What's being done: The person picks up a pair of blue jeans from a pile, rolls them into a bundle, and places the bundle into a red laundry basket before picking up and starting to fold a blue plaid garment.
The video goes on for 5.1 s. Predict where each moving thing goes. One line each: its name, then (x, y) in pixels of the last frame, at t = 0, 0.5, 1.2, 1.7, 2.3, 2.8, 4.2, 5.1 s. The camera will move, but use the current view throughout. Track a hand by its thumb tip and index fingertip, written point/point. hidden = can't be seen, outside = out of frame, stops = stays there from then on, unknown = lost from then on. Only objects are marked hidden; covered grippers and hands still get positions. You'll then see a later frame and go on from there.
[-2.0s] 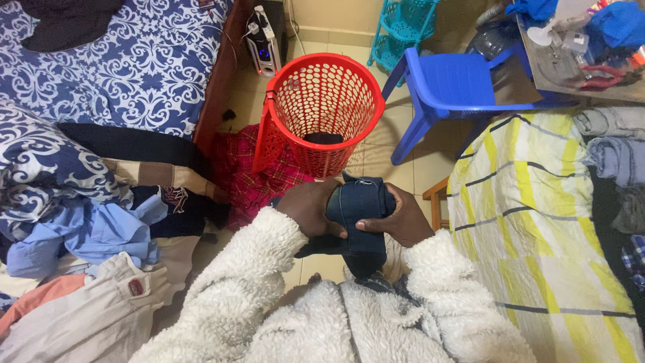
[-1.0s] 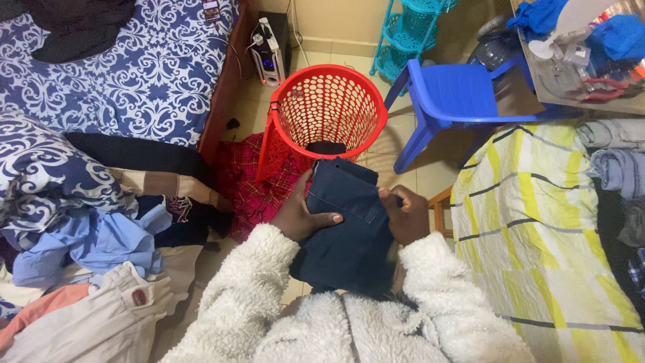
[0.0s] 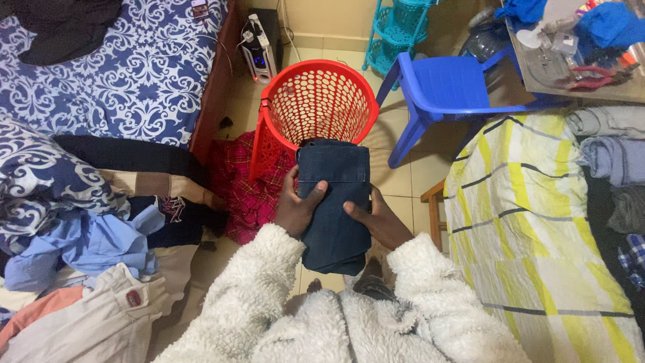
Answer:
dark blue jeans: (334, 205) (345, 214) (353, 219) (343, 215) (351, 214) (353, 228) (347, 204) (344, 196)
left hand: (324, 185)/(300, 169) (293, 159)/(305, 167) (336, 195)/(336, 191) (345, 210)/(332, 196) (343, 208)/(334, 188) (335, 205)/(338, 203) (309, 217)/(311, 188) (306, 214)/(286, 178)
right hand: (347, 204)/(359, 180) (354, 228)/(363, 183) (374, 206)/(368, 184) (351, 205)/(362, 199) (366, 196)/(367, 184) (354, 189)/(357, 177) (372, 203)/(400, 170) (371, 209)/(388, 173)

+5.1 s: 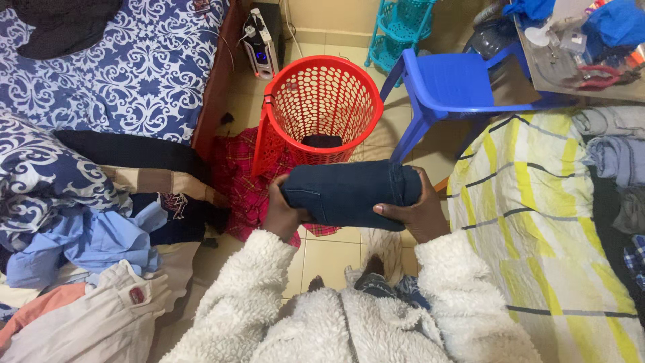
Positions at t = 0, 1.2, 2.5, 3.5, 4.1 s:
dark blue jeans: (350, 195) (344, 205) (352, 171) (338, 173) (331, 169)
left hand: (311, 212)/(291, 175) (346, 225)/(349, 196) (355, 211)/(334, 172) (320, 192)/(303, 174) (317, 198)/(301, 173)
right hand: (377, 209)/(395, 172) (359, 246)/(370, 178) (357, 209)/(361, 182) (392, 200)/(383, 175) (373, 202)/(371, 184)

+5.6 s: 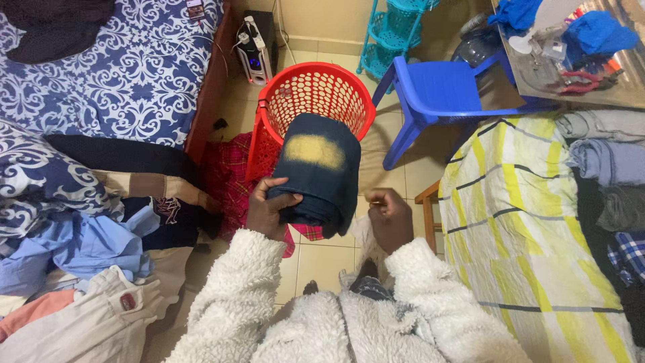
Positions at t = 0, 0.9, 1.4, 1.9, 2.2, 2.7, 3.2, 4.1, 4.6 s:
dark blue jeans: (316, 172) (346, 181) (353, 188) (331, 210) (334, 219) (350, 203) (337, 179) (328, 207) (329, 211)
left hand: (297, 198)/(286, 179) (317, 214)/(310, 190) (324, 194)/(316, 174) (311, 175)/(310, 162) (300, 169)/(317, 170) (343, 200)/(313, 169) (338, 190)/(325, 167) (303, 198)/(315, 175) (298, 181)/(320, 176)
right hand: (374, 207)/(372, 196) (361, 183)/(359, 170) (359, 198)/(371, 172) (337, 223)/(350, 176) (339, 227)/(333, 193) (343, 205)/(361, 187) (324, 224)/(348, 173) (332, 220)/(352, 164) (337, 209)/(341, 179)

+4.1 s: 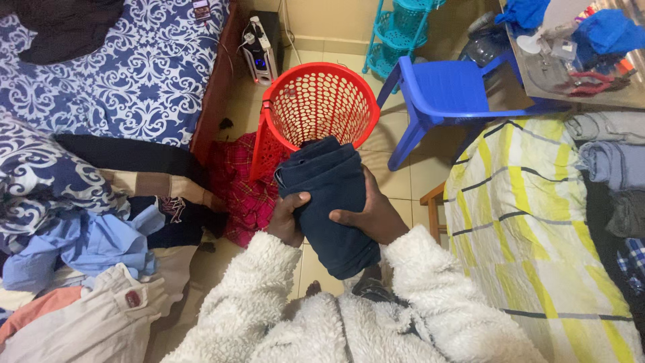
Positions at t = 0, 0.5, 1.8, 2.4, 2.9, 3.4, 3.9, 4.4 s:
dark blue jeans: (331, 205) (332, 208) (370, 175) (393, 157) (413, 117) (356, 93) (327, 69) (329, 64)
left hand: (305, 196)/(318, 172) (301, 178)/(323, 174) (340, 192)/(334, 177) (360, 174)/(355, 165) (388, 140)/(376, 136) (342, 114)/(326, 106) (320, 91)/(299, 88) (312, 76)/(299, 66)
right hand: (333, 217)/(355, 162) (338, 207)/(344, 177) (384, 179)/(391, 160) (409, 170)/(401, 152) (437, 123)/(421, 110) (417, 119)/(410, 115) (407, 95)/(397, 92) (366, 67)/(360, 69)

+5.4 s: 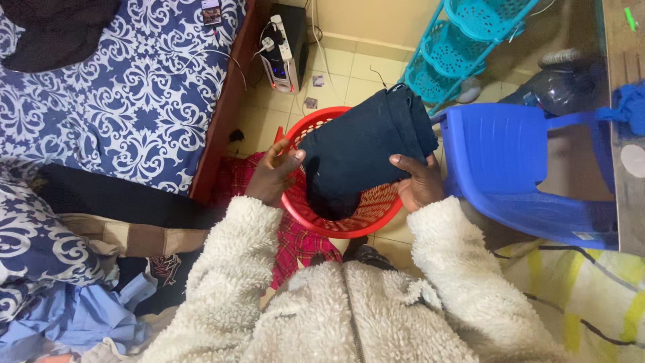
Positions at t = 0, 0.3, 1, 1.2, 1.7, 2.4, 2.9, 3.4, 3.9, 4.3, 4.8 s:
dark blue jeans: (367, 144) (367, 147) (363, 156) (352, 147) (357, 150) (360, 154) (375, 157) (385, 144) (335, 199) stops
left hand: (298, 157)/(286, 145) (312, 165)/(300, 147) (338, 188)/(329, 158) (334, 184)/(324, 158) (340, 191)/(331, 160) (339, 194)/(330, 161) (292, 158)/(297, 149) (282, 152)/(296, 148) (265, 157)/(281, 154) (266, 157)/(284, 156) (264, 165)/(286, 170)
right hand: (395, 161)/(405, 131) (398, 152)/(403, 122) (396, 153)/(378, 140) (371, 160)/(383, 171) (354, 177)/(369, 147) (354, 172)/(365, 149) (370, 174)/(382, 158) (375, 170)/(398, 146) (358, 186)/(365, 166) (378, 173)/(391, 163) (410, 182)/(408, 174)

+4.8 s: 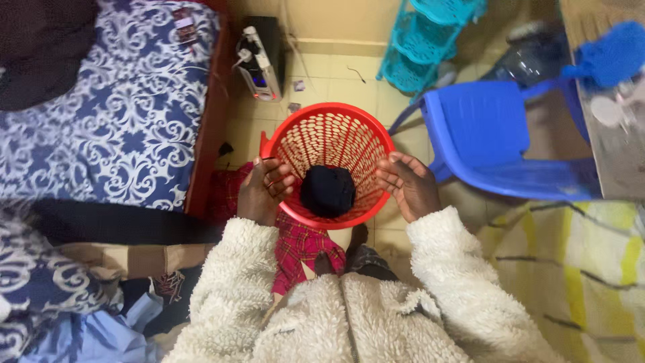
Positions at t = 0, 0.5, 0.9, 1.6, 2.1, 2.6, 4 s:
left hand: (254, 160)/(276, 164) (290, 168)/(316, 179) (330, 207)/(356, 213) (428, 263)/(443, 278) (347, 275)/(373, 284) (340, 281)/(366, 289) (358, 250)/(386, 256)
right hand: (394, 161)/(392, 156) (447, 201)/(440, 197) (515, 250)/(506, 240) (580, 353)/(563, 334) (503, 351)/(494, 335) outside/(492, 353) (541, 303)/(524, 290)

